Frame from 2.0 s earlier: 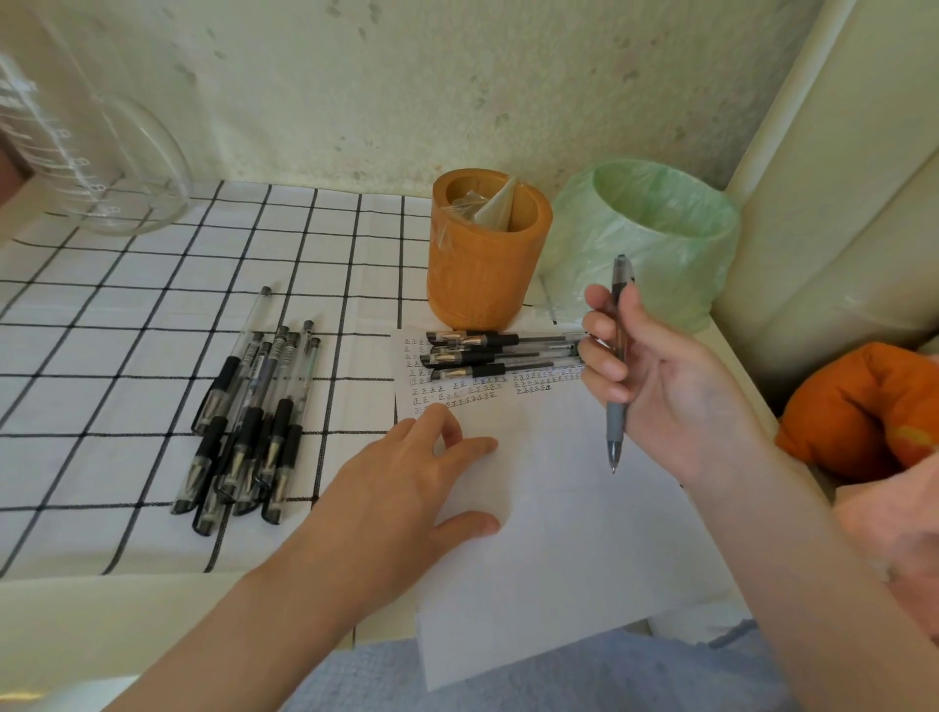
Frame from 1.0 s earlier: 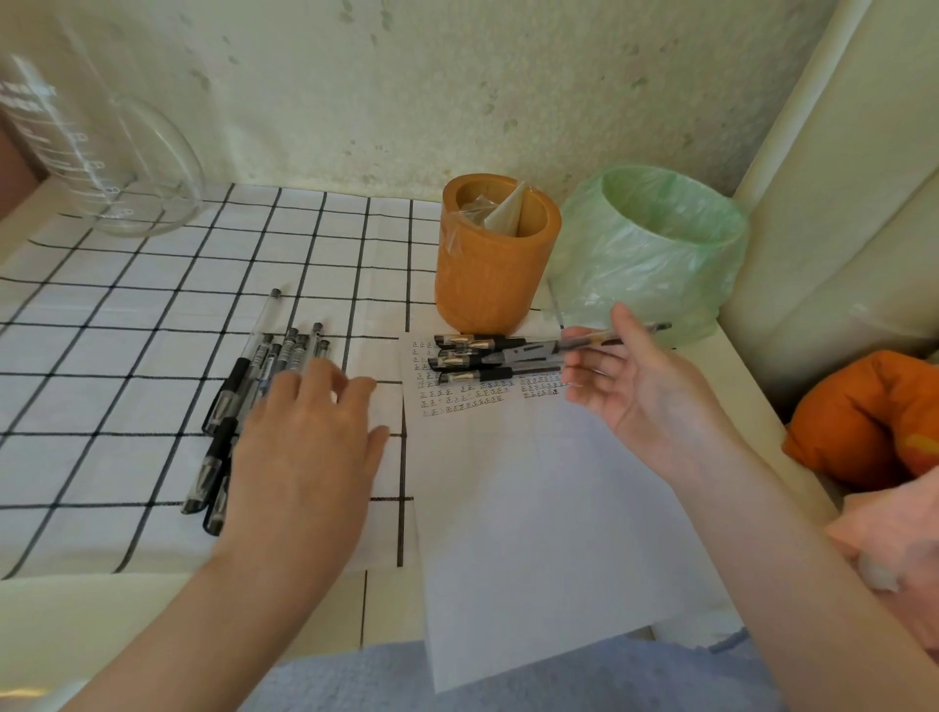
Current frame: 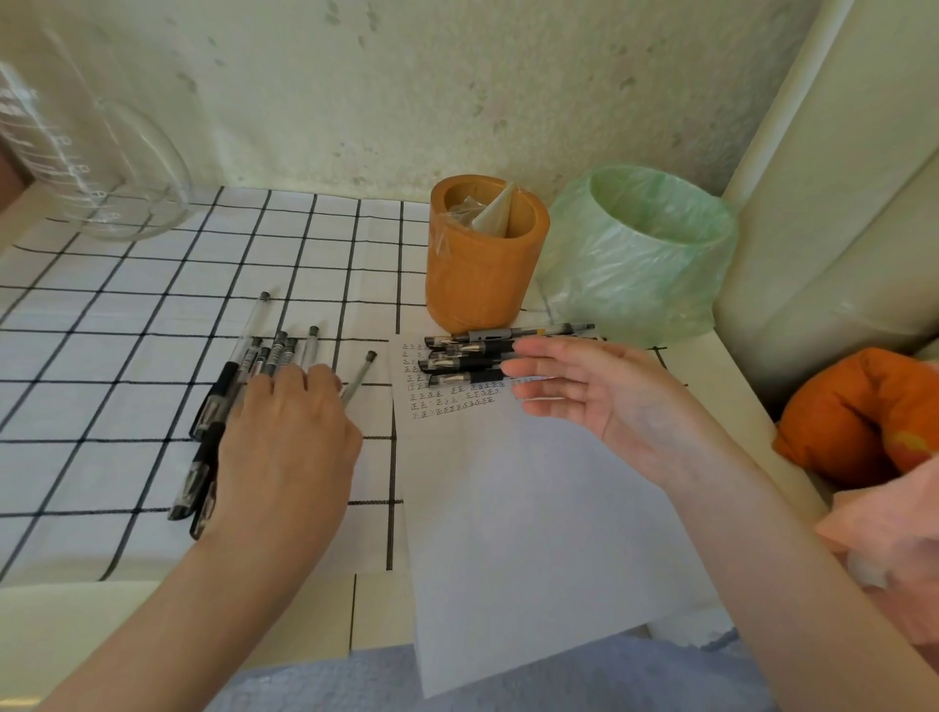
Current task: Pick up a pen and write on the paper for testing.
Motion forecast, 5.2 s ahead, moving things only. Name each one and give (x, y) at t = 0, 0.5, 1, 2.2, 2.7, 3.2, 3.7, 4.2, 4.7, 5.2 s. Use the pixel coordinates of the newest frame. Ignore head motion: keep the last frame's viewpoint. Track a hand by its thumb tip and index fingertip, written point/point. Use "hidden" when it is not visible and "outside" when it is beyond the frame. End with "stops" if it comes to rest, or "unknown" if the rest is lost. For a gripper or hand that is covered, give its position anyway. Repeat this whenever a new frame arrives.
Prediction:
clear gel pen with black grip: (342, 398) (489, 382) (520, 379) (636, 347) stops
pen cap with black clip: hidden (423, 426) (446, 436) hidden hidden hidden hidden hidden hidden hidden
left hand: (324, 435)/(317, 418) (472, 415)/(470, 413) (497, 426)/(499, 411) (514, 526)/(511, 422) stops
right hand: (545, 344)/(514, 350) (508, 334)/(480, 357) (479, 377)/(478, 388) (578, 347)/(587, 386) (572, 347)/(593, 384) (574, 347)/(591, 387) (573, 348)/(587, 385) (574, 350)/(599, 381) (576, 350)/(593, 383) (574, 348)/(589, 386)

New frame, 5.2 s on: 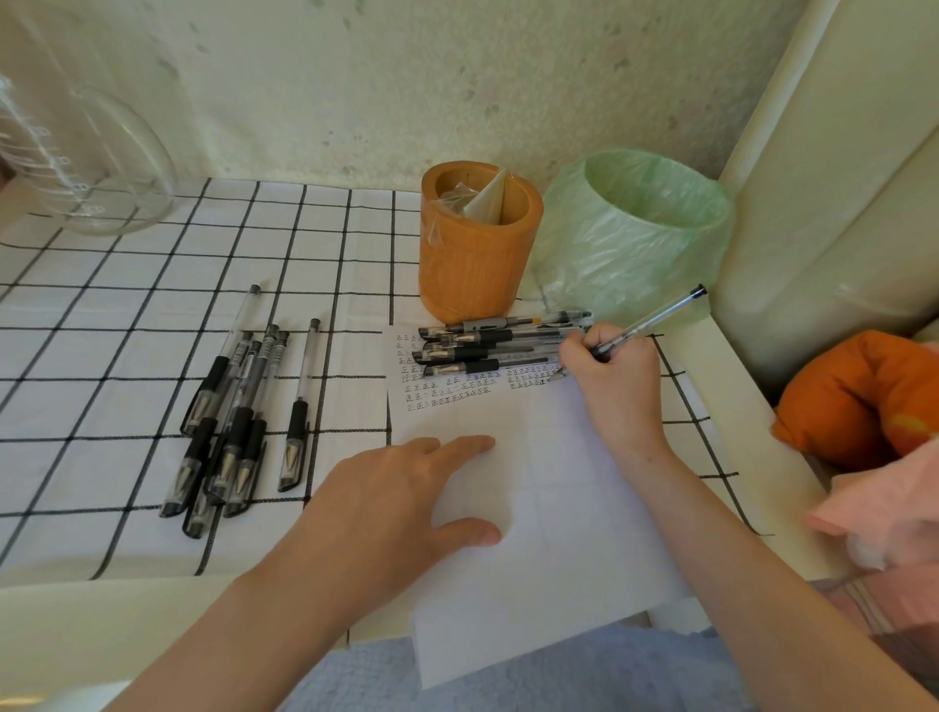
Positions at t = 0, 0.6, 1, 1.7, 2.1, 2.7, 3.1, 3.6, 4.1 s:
clear gel pen with black grip: (627, 335) (630, 332) (627, 334) (632, 333) (628, 334) (628, 333) (630, 333) (667, 325) (604, 348)
left hand: (510, 517)/(510, 414) (511, 515)/(508, 413) (511, 516)/(508, 413) (511, 514)/(508, 413) (510, 517)/(507, 414) (512, 517)/(509, 413) (513, 514)/(510, 409) (463, 434)/(488, 371) (492, 428)/(458, 305)
right hand: (570, 337)/(586, 374) (571, 342)/(597, 369) (569, 341)/(591, 372) (572, 339)/(586, 373) (569, 340)/(595, 371) (571, 339)/(591, 372) (573, 339)/(589, 371) (591, 311)/(589, 350) (536, 322)/(558, 368)

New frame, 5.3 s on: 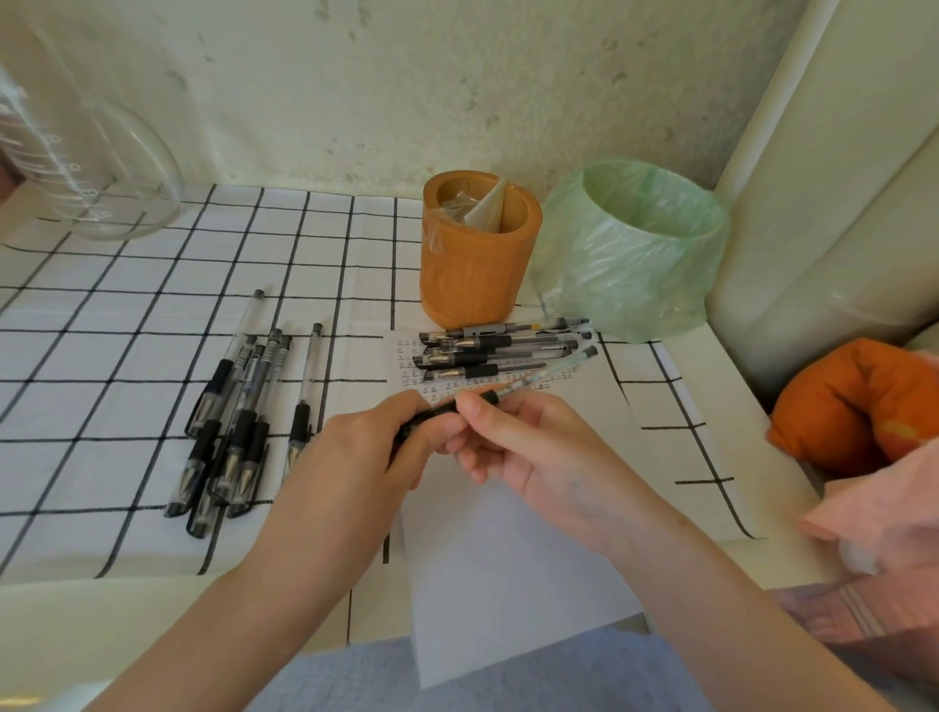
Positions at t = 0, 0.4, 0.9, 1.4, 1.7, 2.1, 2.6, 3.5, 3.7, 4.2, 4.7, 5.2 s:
clear gel pen with black grip: (503, 392) (537, 345) (514, 338) stops
frosted gel pen with black grip: (304, 402) (306, 374) (340, 374) (485, 384) (492, 389) (511, 376) (647, 331) (632, 335) stops
pen cap with black clip: (415, 427) (472, 359) hidden hidden hidden hidden hidden hidden hidden hidden hidden hidden
pen cap with black clip: (293, 458) (331, 449) (377, 437) (424, 425) (443, 416) (424, 438) (434, 449) (448, 465) stops
left hand: (466, 425)/(442, 457) (341, 402)/(297, 399) (331, 406)/(306, 414) (458, 418)/(465, 419) (466, 412)/(476, 422) (481, 418)/(483, 408) (460, 434)/(485, 436) (483, 491)/(481, 459) stops
right hand: (464, 403)/(449, 433) (505, 330)/(489, 369) (519, 338)/(491, 366) (475, 362)/(454, 390) (481, 360)/(459, 392) (516, 337)/(487, 368) (577, 321)/(577, 325) (564, 330)/(580, 372) (564, 332)/(581, 373) (564, 333)/(581, 371) (567, 346)/(587, 373) (569, 341)/(587, 371)

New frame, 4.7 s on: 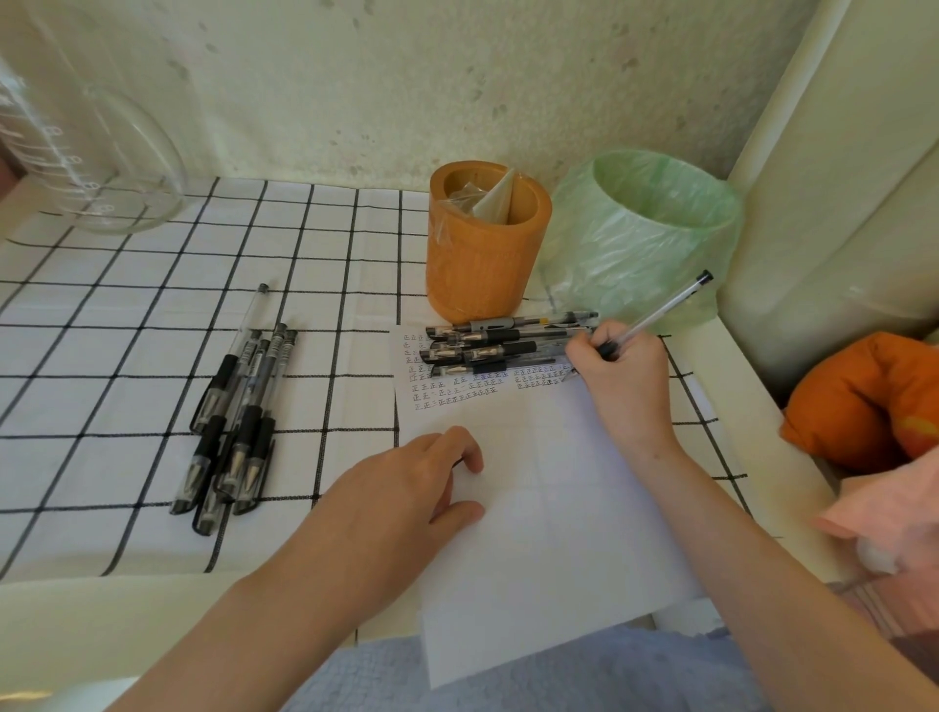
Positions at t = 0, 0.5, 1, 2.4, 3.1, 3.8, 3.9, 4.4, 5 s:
frosted gel pen with black grip: (637, 326) (639, 326) (636, 327) (549, 363) (529, 348) (717, 62) (665, 118) (638, 194) (638, 194)
clear gel pen with black grip: (254, 404) (254, 404) (254, 404) (254, 404) (254, 404) (254, 404) (254, 404) (254, 404) (326, 392)
pen cap with black clip: (458, 462) (457, 463) (458, 462) (436, 436) (445, 418) (667, 179) (664, 204) hidden hidden
left hand: (491, 489)/(490, 458) (490, 488)/(489, 454) (491, 486)/(490, 455) (489, 434)/(488, 337) (485, 415)/(471, 456) (473, 390)/(492, 376) (467, 392)/(488, 377) (359, 439)/(371, 407) (303, 441)/(322, 363)
right hand: (577, 340)/(598, 368) (578, 336)/(598, 366) (576, 340)/(591, 370) (490, 369)/(513, 388) (513, 345)/(477, 370) (698, 63)/(663, 107) (649, 113)/(648, 156) (545, 310)/(534, 336) (524, 362)/(511, 388)

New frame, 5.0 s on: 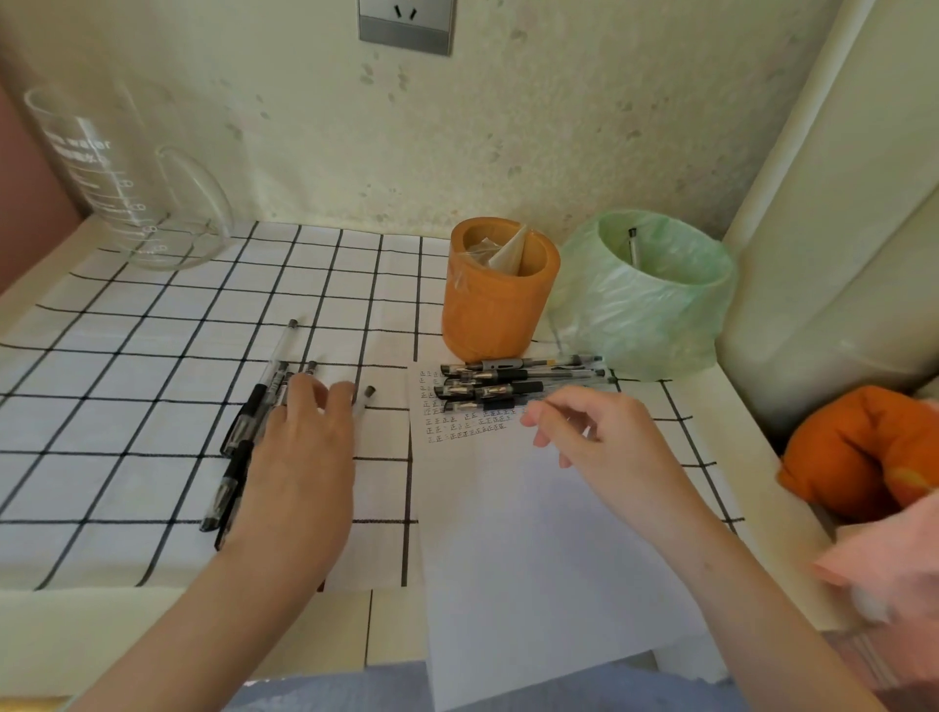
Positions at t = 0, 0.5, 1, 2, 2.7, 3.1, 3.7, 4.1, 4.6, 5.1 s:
clear gel pen with black grip: (349, 423) (494, 434) (530, 423) (543, 418) (660, 351) (663, 377) (655, 378) stops
pen cap with black clip: hidden (433, 476) (457, 457) hidden hidden (476, 488) (476, 496) stops
left hand: (324, 468)/(345, 395) (492, 445)/(476, 406) (494, 445)/(510, 466) (502, 442)/(526, 471) (467, 444)/(504, 450) (477, 475)/(516, 476) stops
right hand: (532, 402)/(519, 426) (496, 400)/(475, 423) (481, 426)/(489, 437) (498, 423)/(524, 443) (630, 337)/(602, 325) (591, 355)/(606, 387) (596, 374)/(608, 407) (590, 373)/(605, 412) (592, 376)/(605, 412) (593, 381)/(607, 411)

